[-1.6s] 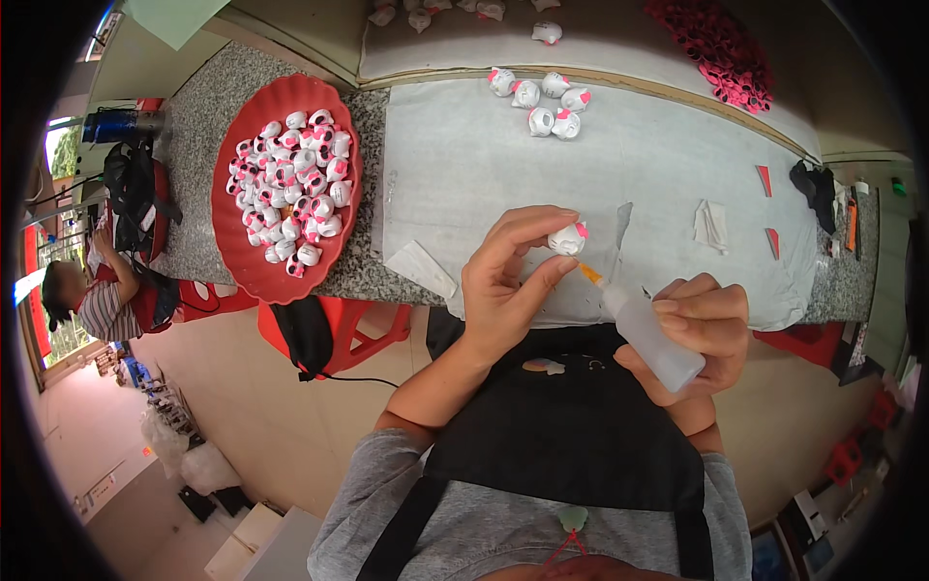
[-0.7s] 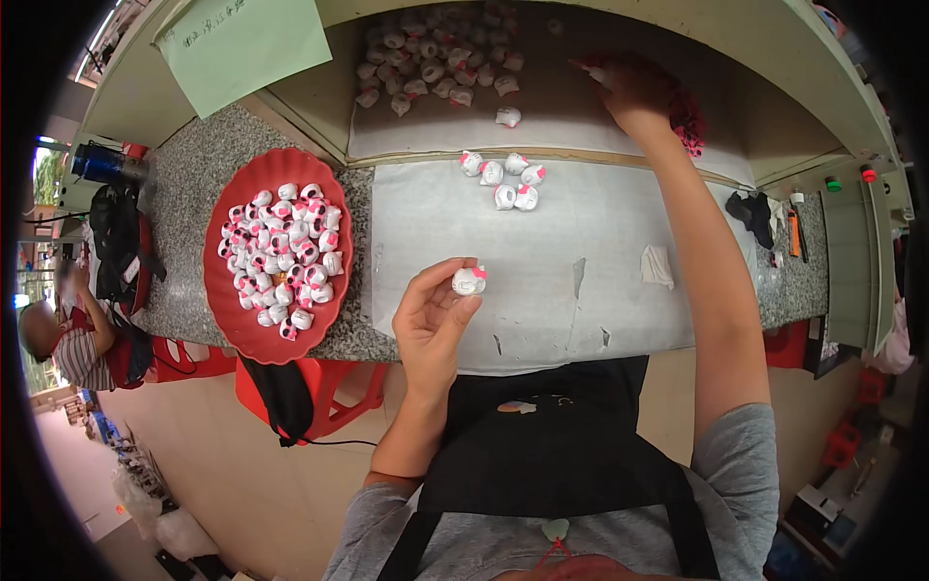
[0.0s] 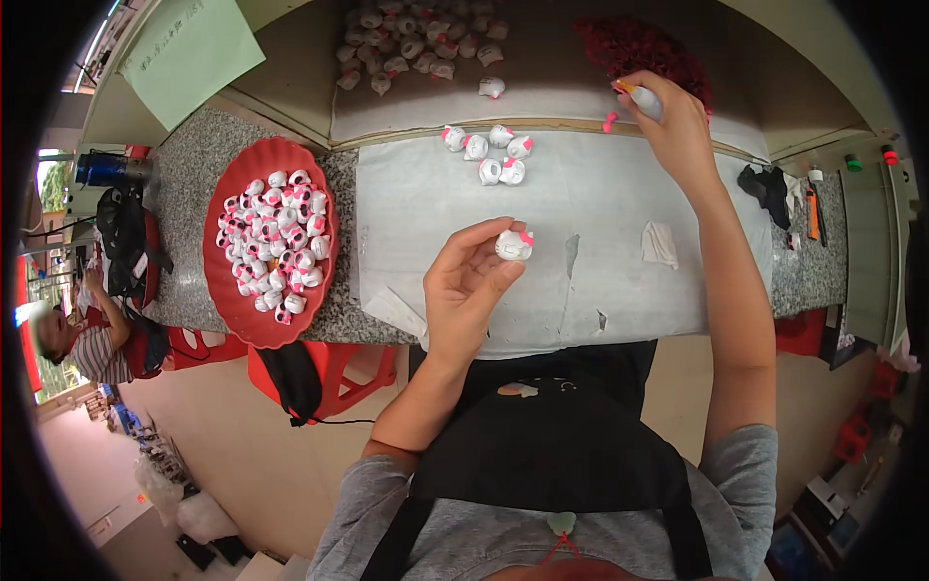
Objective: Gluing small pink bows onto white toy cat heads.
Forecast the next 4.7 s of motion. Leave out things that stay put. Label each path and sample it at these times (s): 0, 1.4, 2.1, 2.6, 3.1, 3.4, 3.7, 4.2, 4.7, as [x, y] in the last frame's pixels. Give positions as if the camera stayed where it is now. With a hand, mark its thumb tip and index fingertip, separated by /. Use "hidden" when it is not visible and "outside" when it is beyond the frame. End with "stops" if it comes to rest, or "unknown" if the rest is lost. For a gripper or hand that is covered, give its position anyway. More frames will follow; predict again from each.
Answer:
translucent glue bottle with orange tip: [646, 102] [591, 295] [606, 289] [599, 292] [669, 270] [586, 330] [619, 312] [586, 324] [672, 294]
white toy cat head: [514, 245] [531, 278] [552, 283] [544, 282] [528, 265] [529, 266] [530, 269] [530, 269] [541, 270]
crumpled white tissue: [659, 244] [659, 244] [659, 244] [659, 244] [653, 243] [542, 270] [569, 266] [552, 266] [640, 247]
small pink and black bow: hidden [539, 289] [558, 294] [547, 294] [535, 276] [536, 277] [537, 279] [536, 279] [550, 280]
small pink and black bow: [610, 122] [613, 152] stops
left hand: [517, 266]/[501, 222] [528, 300]/[526, 263] [544, 303]/[547, 269] [534, 298]/[535, 264] [519, 279]/[524, 248] [519, 279]/[521, 246] [521, 280]/[524, 248] [523, 282]/[525, 248] [534, 283]/[537, 251]
right hand: [628, 96]/[629, 78] [542, 313]/[548, 261] [558, 304]/[563, 270] [553, 303]/[551, 269] [658, 262]/[658, 244] [560, 285]/[557, 279] [577, 279]/[577, 267] [560, 282]/[562, 271] [644, 274]/[649, 240]

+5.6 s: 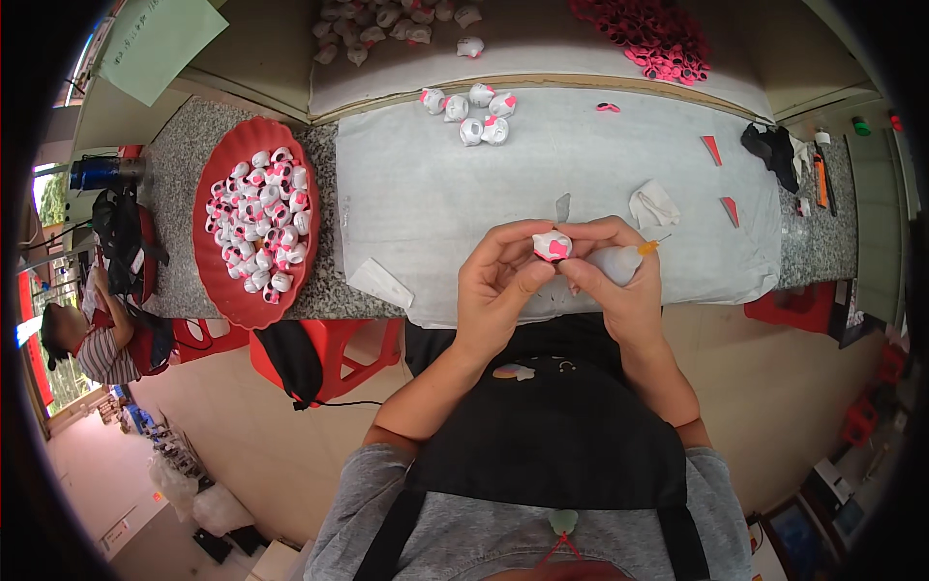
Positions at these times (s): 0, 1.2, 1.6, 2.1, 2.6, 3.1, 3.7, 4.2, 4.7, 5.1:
translucent glue bottle with orange tip: [615, 263] [731, 224] [669, 248] [656, 229] [679, 262] [629, 310] stops
white toy cat head: [502, 105] [502, 105] [493, 113] [474, 130] [527, 224] [530, 232] [536, 236] stops
left hand: [550, 267]/[544, 226] [268, 210]/[235, 190] [508, 111]/[511, 93] [478, 135]/[480, 117] [537, 244]/[527, 204] [537, 254]/[522, 207] [545, 260]/[530, 212] [547, 263]/[532, 213] [542, 258]/[525, 210] [548, 262]/[533, 216]
right hand: [566, 266]/[566, 235] [705, 208]/[723, 177] [651, 252]/[665, 216] [649, 248]/[651, 199] [670, 278]/[711, 242] [578, 340]/[655, 295] [592, 336]/[664, 298] stops

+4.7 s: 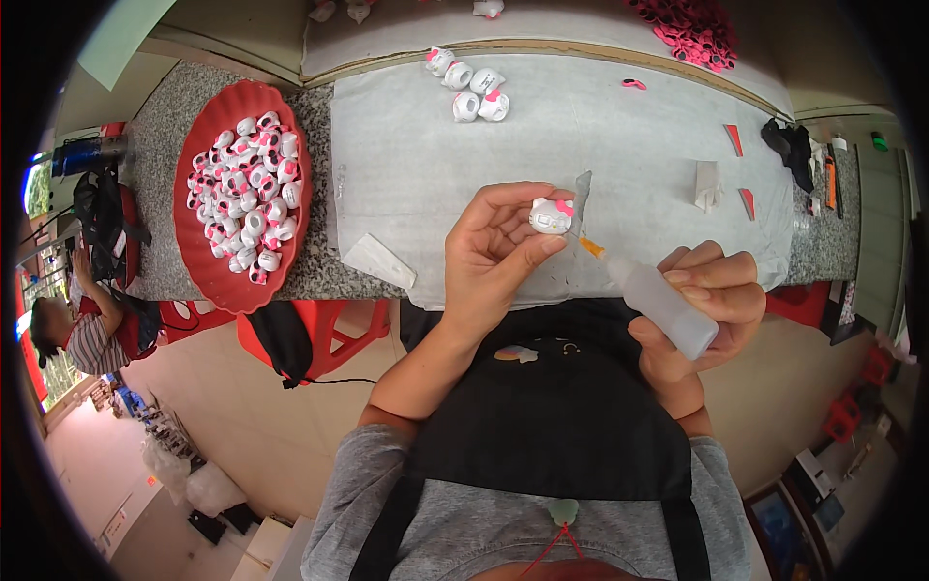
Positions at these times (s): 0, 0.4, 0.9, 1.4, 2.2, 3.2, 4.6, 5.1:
translucent glue bottle with orange tip: [663, 306] [666, 303] [663, 302] [701, 121] [682, 217] [640, 238] [634, 249] [629, 244]
white toy cat head: [552, 215] [558, 219] [558, 218] [476, 182] [532, 195] [563, 221] [570, 241] [567, 231]
small pink and black bow: [633, 84] [633, 84] [633, 84] [633, 84] [627, 211] [571, 233] [576, 254] [571, 246]
left hand: [562, 240]/[545, 188] [566, 245]/[553, 195] [562, 241]/[555, 196] [492, 205]/[464, 158] [540, 219]/[520, 167] [567, 250]/[565, 210] [559, 255]/[564, 222] [554, 250]/[556, 214]
right hand: [616, 333]/[694, 295] [620, 330]/[696, 294] [614, 326]/[690, 291] [678, 129]/[686, 107] [626, 220]/[638, 207] [585, 243]/[598, 221] [576, 260]/[576, 218] [573, 255]/[572, 216]

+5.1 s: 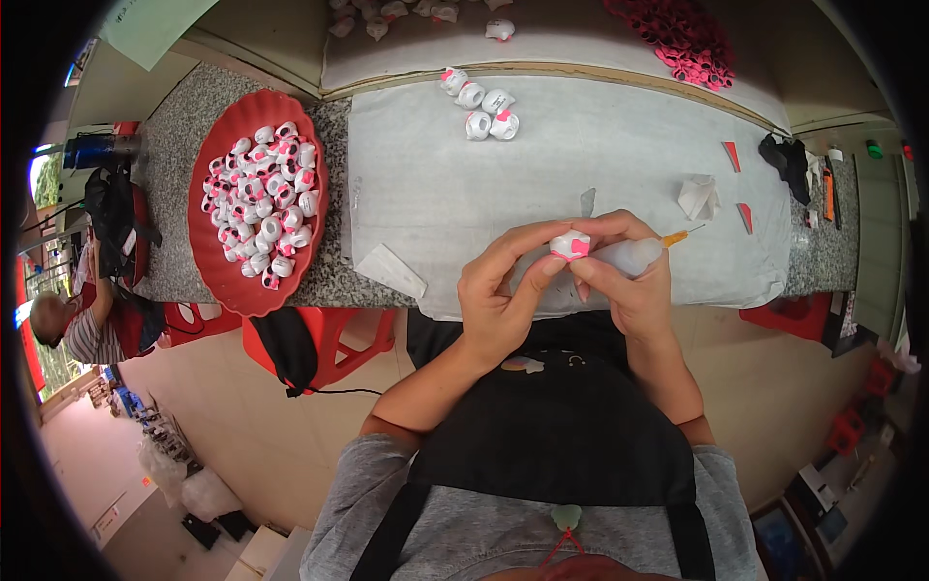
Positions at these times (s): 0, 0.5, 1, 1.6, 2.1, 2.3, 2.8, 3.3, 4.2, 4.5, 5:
translucent glue bottle with orange tip: [629, 256] [625, 258] [635, 259] [663, 243] [729, 282] [689, 322] [668, 333] [677, 337] [673, 329] [665, 328] [695, 288]
white toy cat head: [570, 244] [558, 237] [355, 204] hidden hidden hidden hidden hidden hidden hidden hidden
white toy cat head: [504, 125] [504, 125] [504, 125] [523, 136] [579, 221] [575, 228] [576, 232] [576, 237] [577, 238] [581, 244] [545, 217]
small pink and black bow: [575, 257] [562, 250] [368, 209] hidden hidden hidden hidden hidden hidden hidden hidden
left hand: [558, 262]/[560, 227] [546, 250]/[548, 219] [391, 213]/[355, 185] [522, 155]/[529, 128] [576, 245]/[565, 191] [573, 253]/[562, 200] unknown
right hand: [577, 267]/[576, 230] [573, 259]/[567, 223] [590, 260]/[596, 192] [661, 261]/[656, 216] [720, 301]/[754, 262] [649, 345]/[715, 307] [622, 351]/[693, 324] [638, 352]/[705, 329] [626, 346]/[699, 321] [613, 346]/[681, 320] [665, 293]/[717, 275]

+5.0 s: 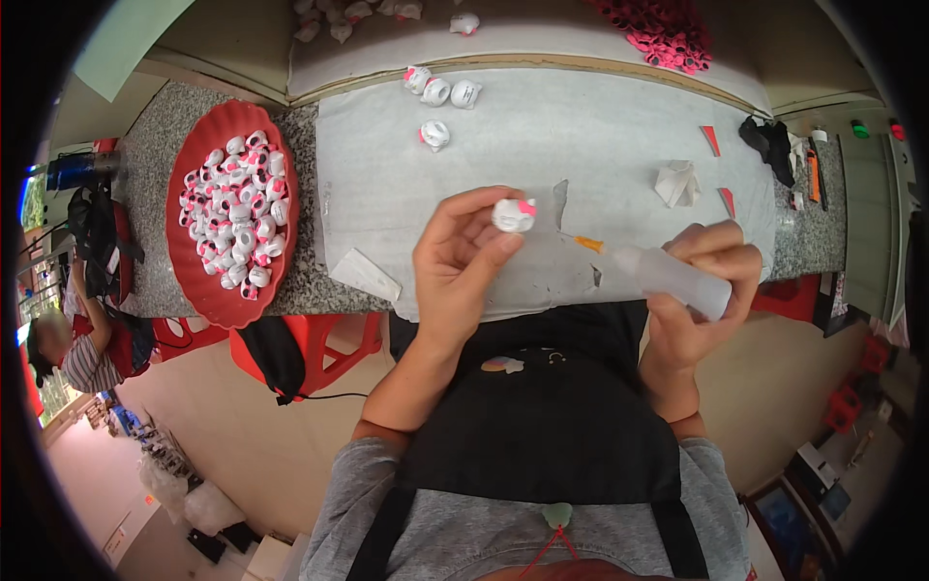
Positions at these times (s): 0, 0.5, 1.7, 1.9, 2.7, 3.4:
translucent glue bottle with orange tip: [674, 280] outside [631, 246] [627, 252] [613, 245] [610, 242]
white toy cat head: [514, 215] [460, 199] [552, 229] stops
left hand: [518, 242]/[501, 191] [470, 223]/[447, 179] [544, 250]/[543, 215] [547, 254]/[540, 209] [545, 258]/[550, 222] [543, 255]/[542, 215]
right hand: [642, 287]/[696, 266] [605, 10]/outside [577, 246]/[586, 236] [574, 251]/[586, 225] [559, 263]/[561, 222] [561, 256]/[561, 218]

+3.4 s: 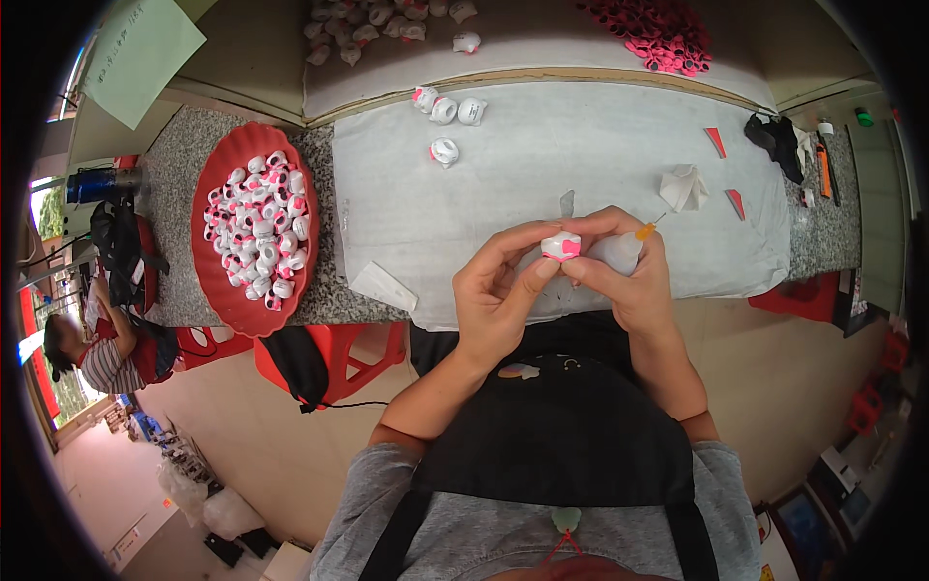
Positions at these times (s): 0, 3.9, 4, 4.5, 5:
translucent glue bottle with orange tip: [617, 251] [652, 234] [641, 229] [646, 228] [671, 232]
left hand: [551, 265]/[550, 228] outside outside [651, 440]/[652, 443] [455, 167]/[442, 135]
right hand: [570, 266]/[569, 229] [639, 246]/[645, 204] [632, 243]/[635, 196] [631, 244]/[637, 203] [666, 243]/[673, 207]

